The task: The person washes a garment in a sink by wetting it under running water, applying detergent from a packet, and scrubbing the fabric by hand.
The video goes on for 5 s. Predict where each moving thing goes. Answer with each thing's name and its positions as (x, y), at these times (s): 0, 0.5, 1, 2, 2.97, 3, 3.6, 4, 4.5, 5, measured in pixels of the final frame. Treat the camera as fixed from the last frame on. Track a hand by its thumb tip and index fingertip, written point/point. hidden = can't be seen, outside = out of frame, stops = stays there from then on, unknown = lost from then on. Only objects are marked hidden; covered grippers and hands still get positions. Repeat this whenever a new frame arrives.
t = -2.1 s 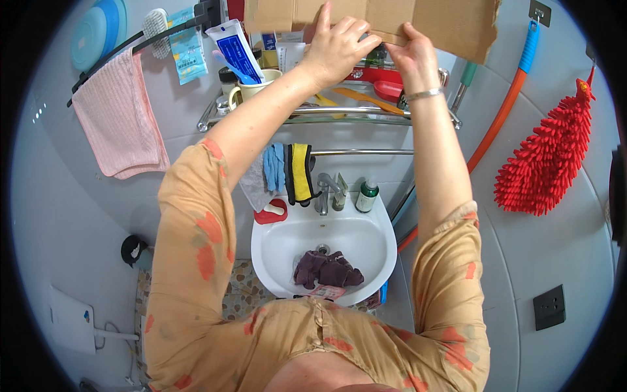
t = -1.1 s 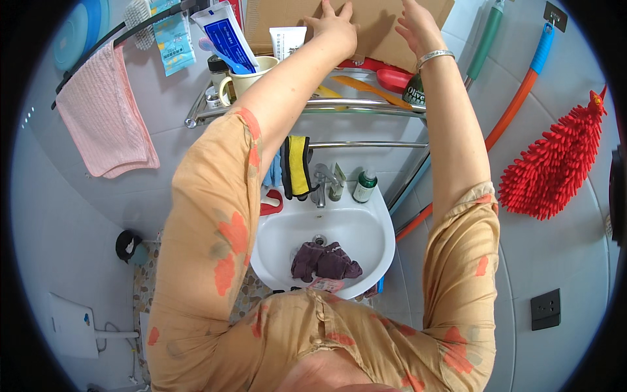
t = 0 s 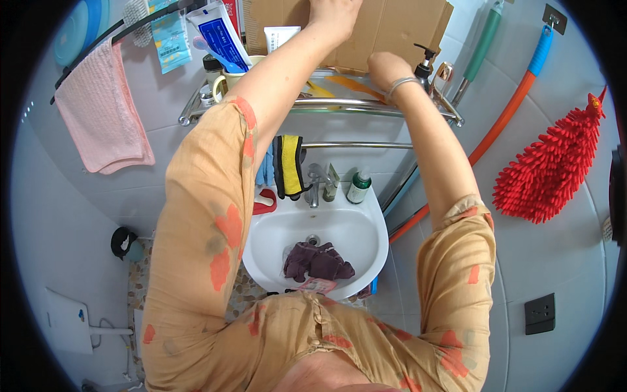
brown cardboard sheet: (355, 29) (360, 29) (351, 36) (360, 34) (345, 32) (344, 29) (340, 32) stops
left hand: (348, 11)/outside outside outside outside (368, 83)/(374, 82) (368, 78)/(377, 76) outside (273, 2)/outside (225, 221)/(224, 209) (232, 259)/(231, 251)
right hand: (374, 69)/(375, 69) (379, 79)/(377, 78) (378, 84)/(376, 82) (441, 24)/(455, 13) (426, 35)/(428, 38) (426, 34)/(427, 38) (439, 20)/(447, 19) (417, 53)/(421, 42) (333, 8)/outside (358, 143)/(358, 132)

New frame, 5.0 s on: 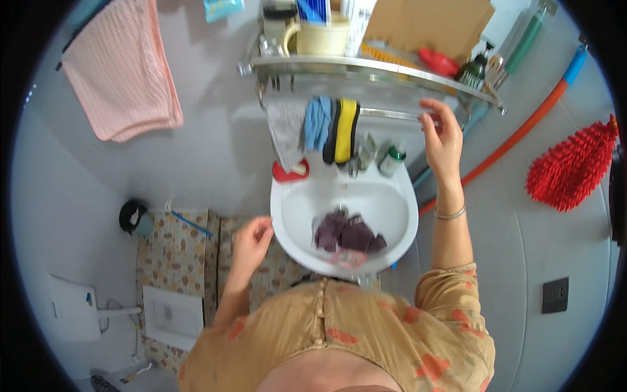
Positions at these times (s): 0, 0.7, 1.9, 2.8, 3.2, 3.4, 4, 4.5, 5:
pink detergent packet: (347, 258) (347, 258) (373, 226) (389, 240) (388, 241) (391, 240) (390, 249) (381, 247) (378, 247)
left hand: (271, 226)/(270, 218) (315, 232)/(313, 229) (366, 237)/(369, 229) (381, 251)/(383, 247) (381, 255)/(383, 251) (382, 251)/(384, 249) (359, 226)/(376, 228) (369, 226)/(370, 217) (368, 232)/(366, 216)
right hand: (425, 113)/(425, 102) (396, 249)/(396, 243) (393, 228)/(388, 227) (391, 250)/(393, 247) (382, 244)/(394, 234) (385, 241)/(391, 233) (384, 235)/(383, 239) (377, 246)/(379, 243) (382, 253)/(387, 255)

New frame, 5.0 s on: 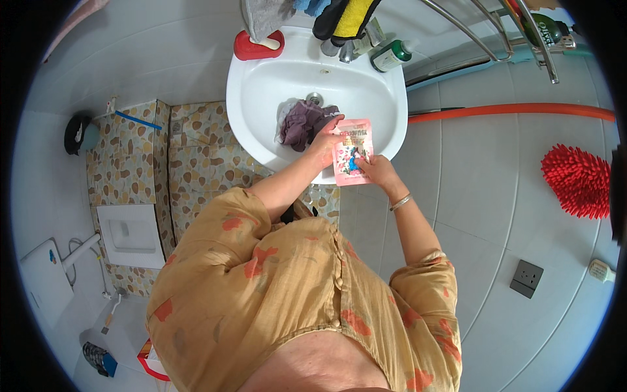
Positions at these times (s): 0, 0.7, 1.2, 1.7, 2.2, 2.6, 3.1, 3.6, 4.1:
pink detergent packet: (353, 152) (352, 149) (355, 157) (356, 159) (359, 158) (355, 169) (370, 146) (437, 142) hidden
left hand: (347, 134)/(346, 114) (332, 116)/(343, 114) (335, 120)/(354, 121) (337, 120)/(356, 120) (335, 117)/(356, 119) (344, 126)/(351, 127) (344, 128)/(346, 128) (327, 108)/(331, 113) (314, 105)/(320, 109)
right hand: (359, 161)/(364, 164) (344, 149)/(341, 136) (350, 144)/(346, 145) (350, 146)/(345, 146) (351, 148)/(348, 147) (354, 147)/(350, 146) (385, 131)/(379, 130) (457, 131)/(453, 124) unknown

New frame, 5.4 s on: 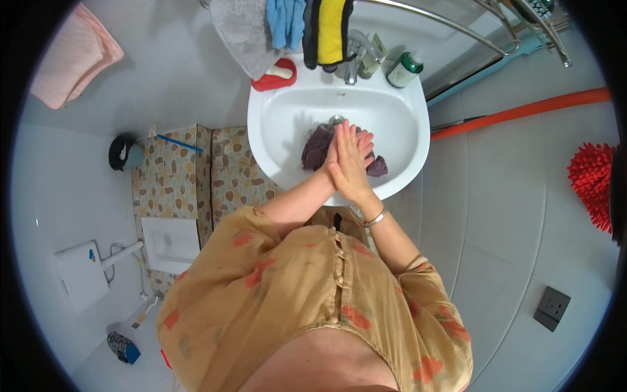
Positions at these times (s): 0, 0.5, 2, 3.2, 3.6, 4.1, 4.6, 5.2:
purple garment: (323, 147) (323, 147) (358, 158) (331, 122) (374, 134) (399, 94) (424, 100) (400, 118)
left hand: (340, 123)/(366, 126) (335, 140)/(359, 141) (382, 123)/(376, 116) (351, 94)/(356, 85) (343, 137)/(330, 88) (409, 88)/(401, 86) (394, 141)/(392, 111) (377, 123)/(375, 102)
right hand: (333, 154)/(350, 121) (341, 146)/(348, 130) (362, 135)/(364, 119) (360, 140)/(362, 130) (395, 95)/(387, 88) (399, 107)/(401, 95) (457, 109)/(434, 89) (408, 110)/(392, 103)

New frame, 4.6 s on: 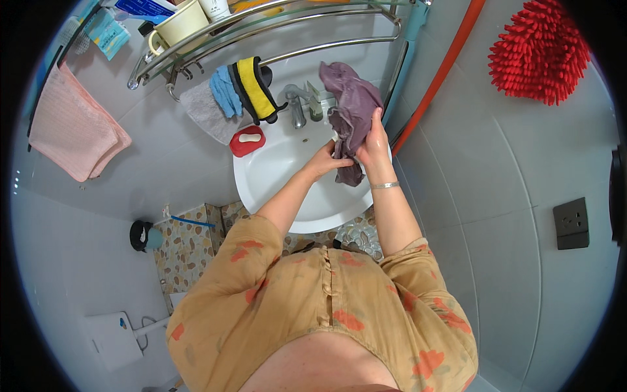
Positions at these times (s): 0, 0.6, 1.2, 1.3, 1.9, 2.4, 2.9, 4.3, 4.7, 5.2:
purple garment: (353, 113) (342, 137) (344, 132) (339, 148) (338, 143) (319, 158) (327, 155) (308, 157) (322, 159) (307, 159)
left hand: (350, 159)/(343, 136) (325, 148)/(315, 131) (343, 123)/(331, 115) (344, 119)/(334, 114) (328, 144)/(323, 153) (290, 144)/(305, 144) (328, 146)/(326, 136) (324, 167)/(317, 173) (305, 148)/(309, 160) (297, 147)/(298, 147)
right hand: (379, 105)/(358, 101) (352, 128)/(338, 129) (329, 141)/(328, 133) (331, 141)/(326, 136) (331, 151)/(320, 151) (322, 150)/(312, 160) (350, 158)/(337, 180) (324, 150)/(310, 156) (320, 145)/(312, 150) (336, 152)/(313, 165)

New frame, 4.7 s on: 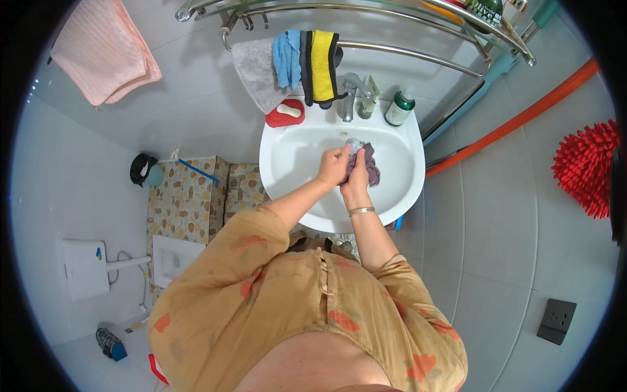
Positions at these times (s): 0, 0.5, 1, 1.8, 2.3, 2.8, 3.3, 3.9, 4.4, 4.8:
purple garment: (361, 162) (348, 158) (358, 151) (347, 155) (366, 157) (364, 156) (355, 167) (361, 156) (373, 148) (370, 148)
left hand: (348, 144)/(347, 158) (342, 142)/(342, 142) (350, 154)/(346, 159) (360, 170)/(356, 160) (369, 167)/(361, 172) (356, 160)/(354, 160) (345, 142)/(359, 148) (357, 175)/(353, 141) (373, 157)/(370, 159) (364, 148)/(358, 158)
right hand: (364, 147)/(352, 148) (376, 159)/(348, 163) (355, 146)/(346, 150) (375, 169)/(349, 177) (369, 151)/(355, 153) (379, 141)/(361, 141) (377, 148)/(359, 149) (370, 146)/(366, 139) (365, 142)/(353, 144) (369, 138)/(356, 147)

